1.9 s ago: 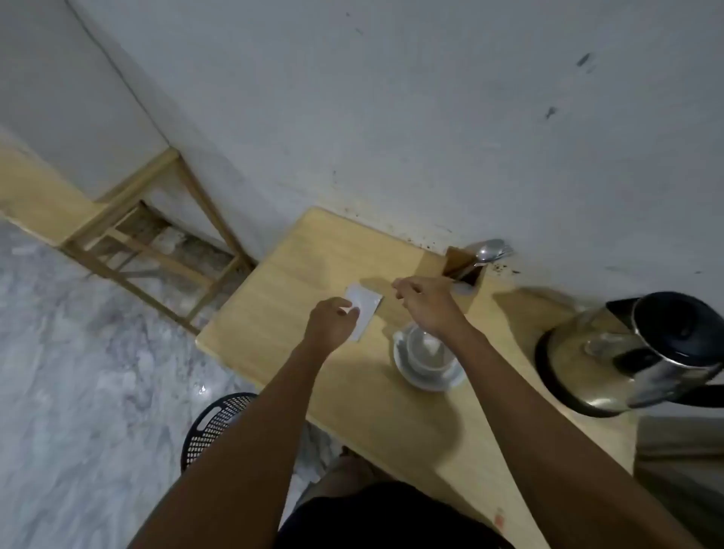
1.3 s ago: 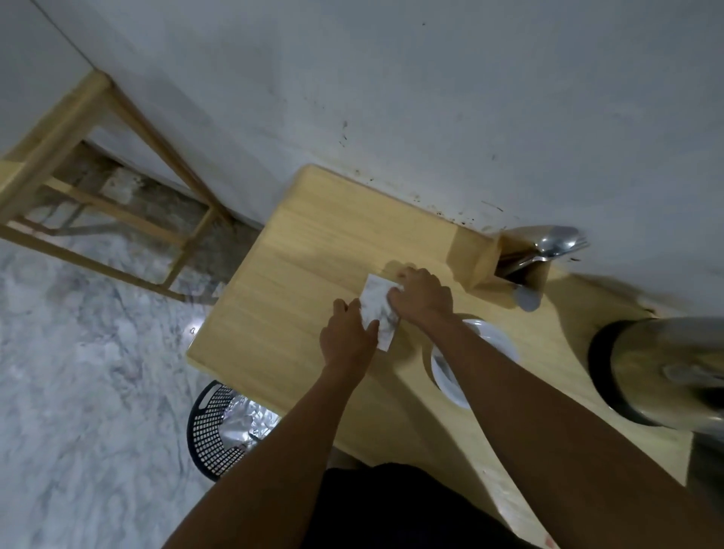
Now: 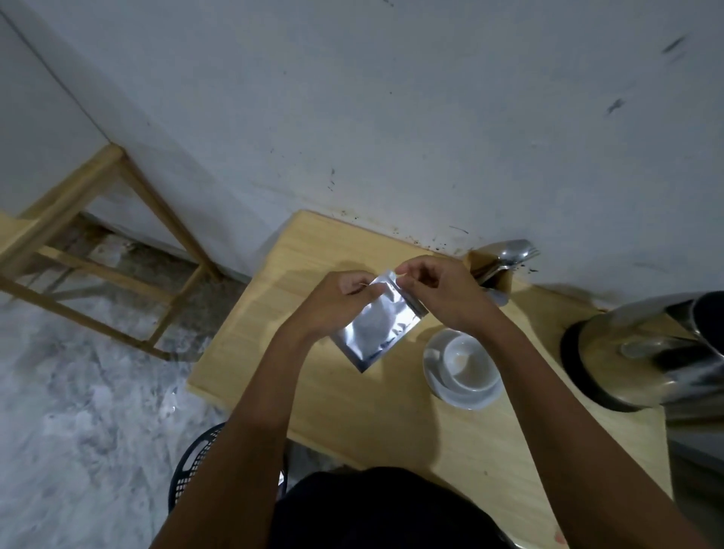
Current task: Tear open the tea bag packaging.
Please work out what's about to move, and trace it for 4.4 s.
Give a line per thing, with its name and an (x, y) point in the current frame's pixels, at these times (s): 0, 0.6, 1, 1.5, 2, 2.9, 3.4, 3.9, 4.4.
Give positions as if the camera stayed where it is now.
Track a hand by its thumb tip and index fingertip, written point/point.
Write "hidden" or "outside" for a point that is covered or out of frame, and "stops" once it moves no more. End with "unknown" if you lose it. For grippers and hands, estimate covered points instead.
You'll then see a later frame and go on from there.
silver foil tea sachet: (377, 323) (387, 332) (391, 331) (390, 330) (386, 338) (382, 339) (395, 330) (389, 332) (383, 318)
left hand: (386, 284)/(386, 298) (393, 285)/(402, 296) (396, 283)/(407, 292) (396, 282)/(404, 298) (397, 281)/(404, 296) (400, 286)/(407, 306) (406, 271)/(412, 289) (395, 273)/(399, 295) (401, 274)/(409, 289)
right hand: (402, 279)/(397, 276) (402, 285)/(398, 280) (402, 284)/(400, 278) (405, 287)/(408, 291) (408, 286)/(409, 289) (414, 291)/(421, 297) (422, 277)/(424, 279) (409, 282)/(410, 283) (410, 281)/(411, 284)

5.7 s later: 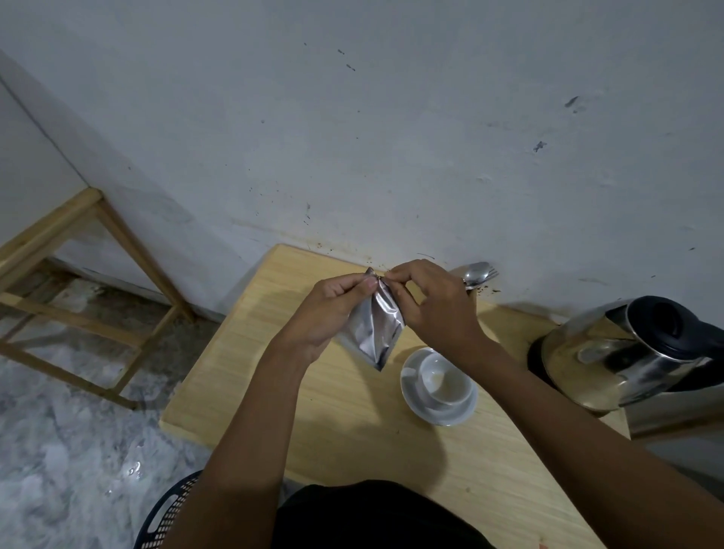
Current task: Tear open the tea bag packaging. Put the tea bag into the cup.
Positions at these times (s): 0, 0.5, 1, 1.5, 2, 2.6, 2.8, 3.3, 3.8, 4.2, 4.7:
silver foil tea sachet: (373, 323) (384, 314) (384, 310) (388, 310) (370, 314) (363, 312) (364, 315) (352, 312) (319, 317) (320, 331) (367, 338)
narrow foil strip: hidden hidden hidden hidden hidden hidden hidden (385, 291) (385, 358) (341, 364) (341, 364)
left hand: (375, 279)/(388, 284) (387, 273)/(401, 280) (389, 274)/(401, 287) (390, 265)/(401, 273) (381, 273)/(386, 285) (376, 271)/(385, 279) (372, 276)/(383, 280) (354, 277)/(366, 283) (314, 284)/(327, 288) (316, 300)/(322, 301) (366, 310)/(372, 312)
right hand: (393, 279)/(393, 277) (406, 273)/(406, 273) (400, 280)/(401, 280) (403, 260)/(401, 263) (391, 267)/(388, 267) (388, 272)/(385, 272) (392, 278)/(387, 277) (398, 297)/(393, 296) (396, 339)/(388, 332) (359, 351)/(352, 354) (383, 351)/(376, 356)

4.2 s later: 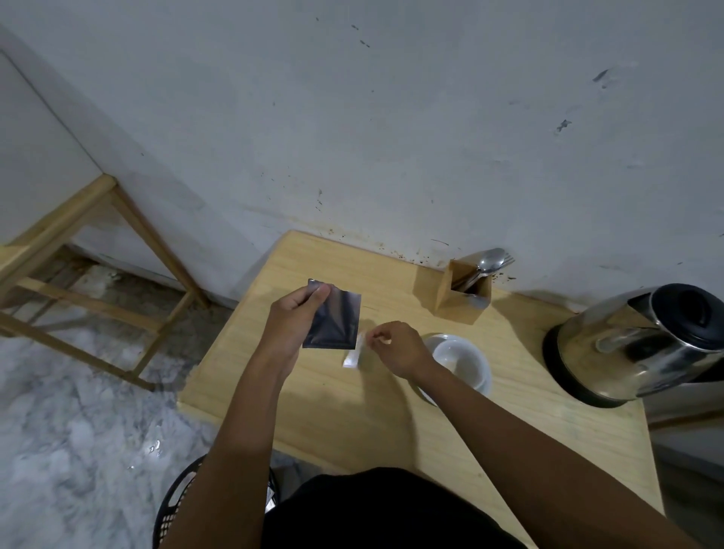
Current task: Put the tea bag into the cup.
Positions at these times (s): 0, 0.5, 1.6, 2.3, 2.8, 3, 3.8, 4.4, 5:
silver foil tea sachet: (333, 317) (381, 325) (472, 364) (472, 344) stops
left hand: (328, 286)/(335, 287) (379, 296)/(385, 298) (439, 340)/(448, 334) (440, 342)/(440, 343) (437, 338)/(439, 341) (437, 339)/(438, 341) (445, 340)/(445, 338) (447, 339)/(447, 339) (452, 342)/(455, 341)
right hand: (371, 337)/(364, 340) (396, 338)/(389, 342) (498, 392)/(494, 386) (492, 351)/(490, 350) (491, 358)/(490, 344) (494, 355)/(498, 349) (493, 349)/(492, 346) (495, 341)/(495, 342) (496, 348)/(494, 346)

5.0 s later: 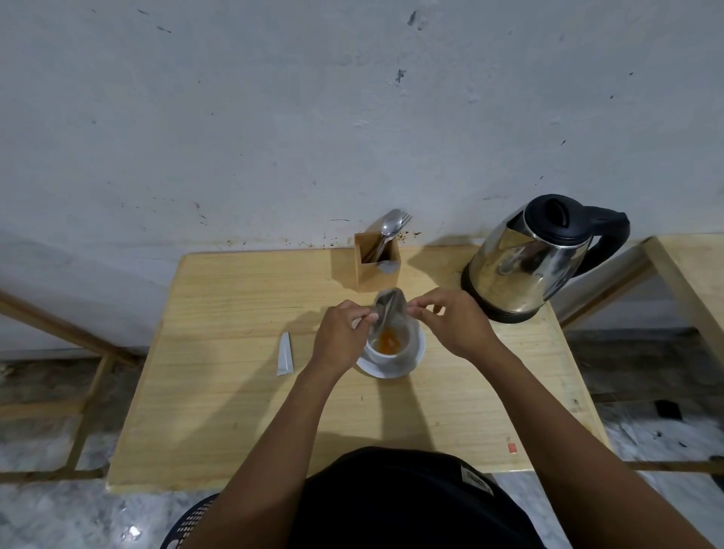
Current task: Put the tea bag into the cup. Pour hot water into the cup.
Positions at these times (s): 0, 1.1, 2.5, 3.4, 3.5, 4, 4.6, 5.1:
silver foil tea sachet: (390, 312) (378, 314) (305, 345) stops
left hand: (373, 313)/(377, 312) (367, 316)/(372, 324) (303, 361)/(301, 351) (366, 329)/(366, 335) (361, 328)/(362, 336) (362, 333)/(363, 343) stops
right hand: (411, 305)/(410, 304) (414, 318)/(407, 304) (374, 348)/(390, 312) (520, 299)/(502, 295) (542, 289)/(527, 284) (594, 225)/(597, 211) (593, 211)/(595, 239) (597, 202)/(612, 241)

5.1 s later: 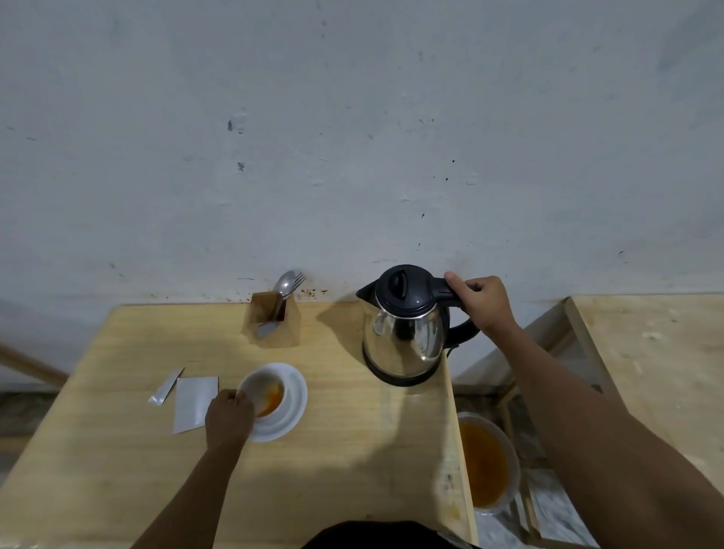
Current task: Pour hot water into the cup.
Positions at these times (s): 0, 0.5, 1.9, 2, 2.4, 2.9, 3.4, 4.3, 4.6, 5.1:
steel electric kettle: (405, 324) (395, 310) (331, 362) (330, 355) (331, 336) (336, 332) (339, 329) (341, 336) (343, 344) (339, 353)
left hand: (240, 393)/(245, 402) (236, 396)/(247, 407) (234, 395)/(242, 389) stops
right hand: (444, 274)/(475, 310) (432, 262)/(465, 298) (228, 352)/(251, 329) (227, 348)/(249, 325) (222, 340)/(248, 312) (224, 335)/(246, 305) (227, 333)/(254, 303) (228, 337)/(259, 310) (233, 342)/(260, 311) (255, 332)/(281, 313)

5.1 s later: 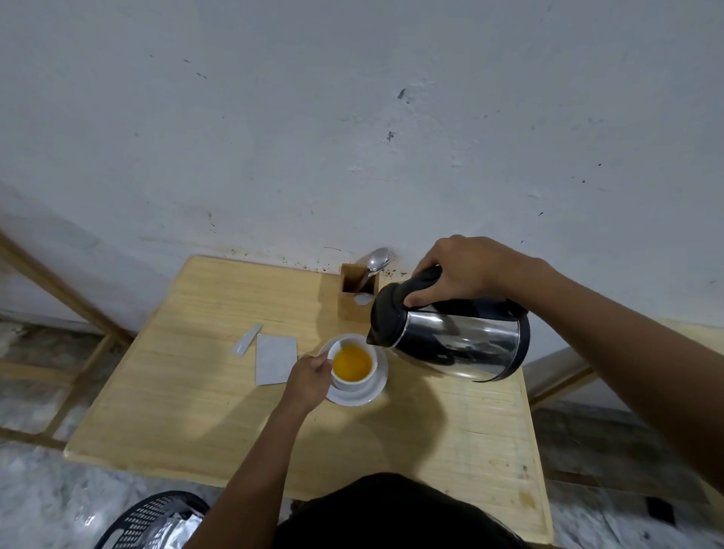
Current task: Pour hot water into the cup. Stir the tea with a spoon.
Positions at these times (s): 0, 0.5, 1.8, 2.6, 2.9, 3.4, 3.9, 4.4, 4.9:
steel electric kettle: (450, 333) (493, 321) (492, 316) (504, 317) stops
metal spoon: (363, 299) (363, 299) (363, 299) (363, 299) (363, 299) (363, 299) (372, 268) (390, 344) (374, 365)
left hand: (328, 358)/(330, 353) (327, 358)/(336, 361) (324, 364)/(330, 376) (331, 370)/(341, 369) (324, 368)/(335, 358) stops
right hand: (403, 298)/(413, 284) (579, 261)/(575, 308) (599, 274)/(569, 290) (413, 303)/(405, 296) (379, 310)/(376, 288) (371, 293)/(367, 289) (392, 263)/(394, 262) (393, 324)/(388, 328) (381, 370)/(371, 381)

